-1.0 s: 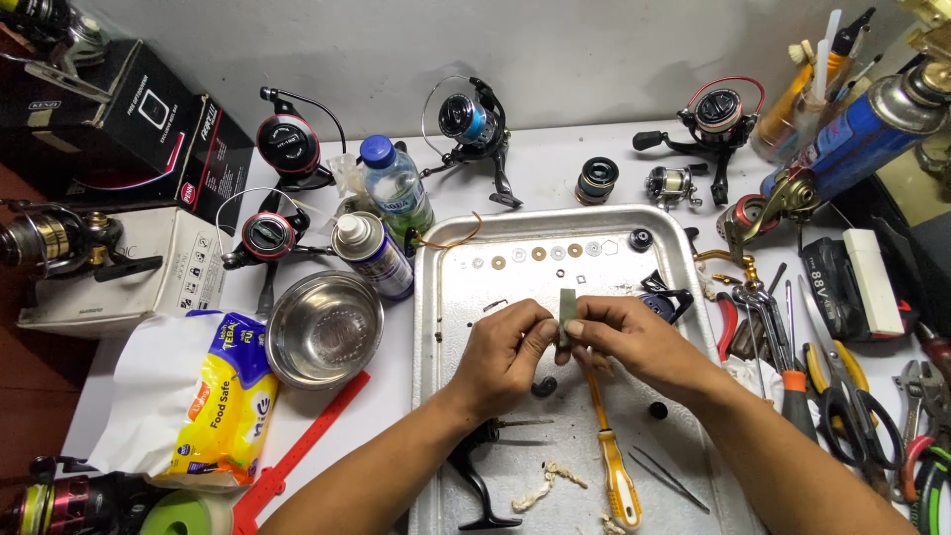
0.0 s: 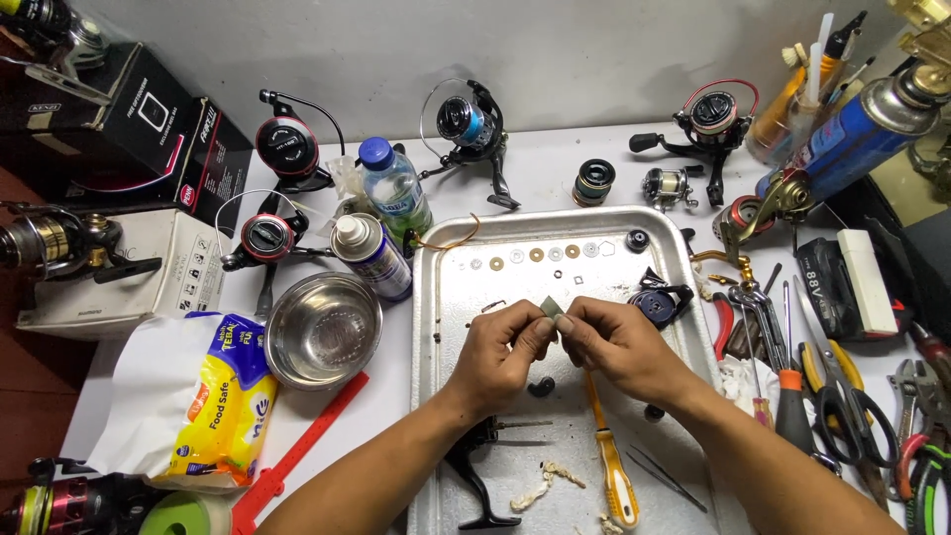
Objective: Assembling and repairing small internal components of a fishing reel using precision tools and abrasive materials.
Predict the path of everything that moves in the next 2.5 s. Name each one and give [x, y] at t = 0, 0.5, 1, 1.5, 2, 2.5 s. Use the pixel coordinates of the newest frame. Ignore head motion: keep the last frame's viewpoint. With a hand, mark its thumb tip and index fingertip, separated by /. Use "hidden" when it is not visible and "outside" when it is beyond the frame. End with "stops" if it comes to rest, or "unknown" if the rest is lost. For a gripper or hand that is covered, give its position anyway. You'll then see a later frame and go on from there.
right hand: [557, 320]/[561, 350] [560, 324]/[559, 336] stops

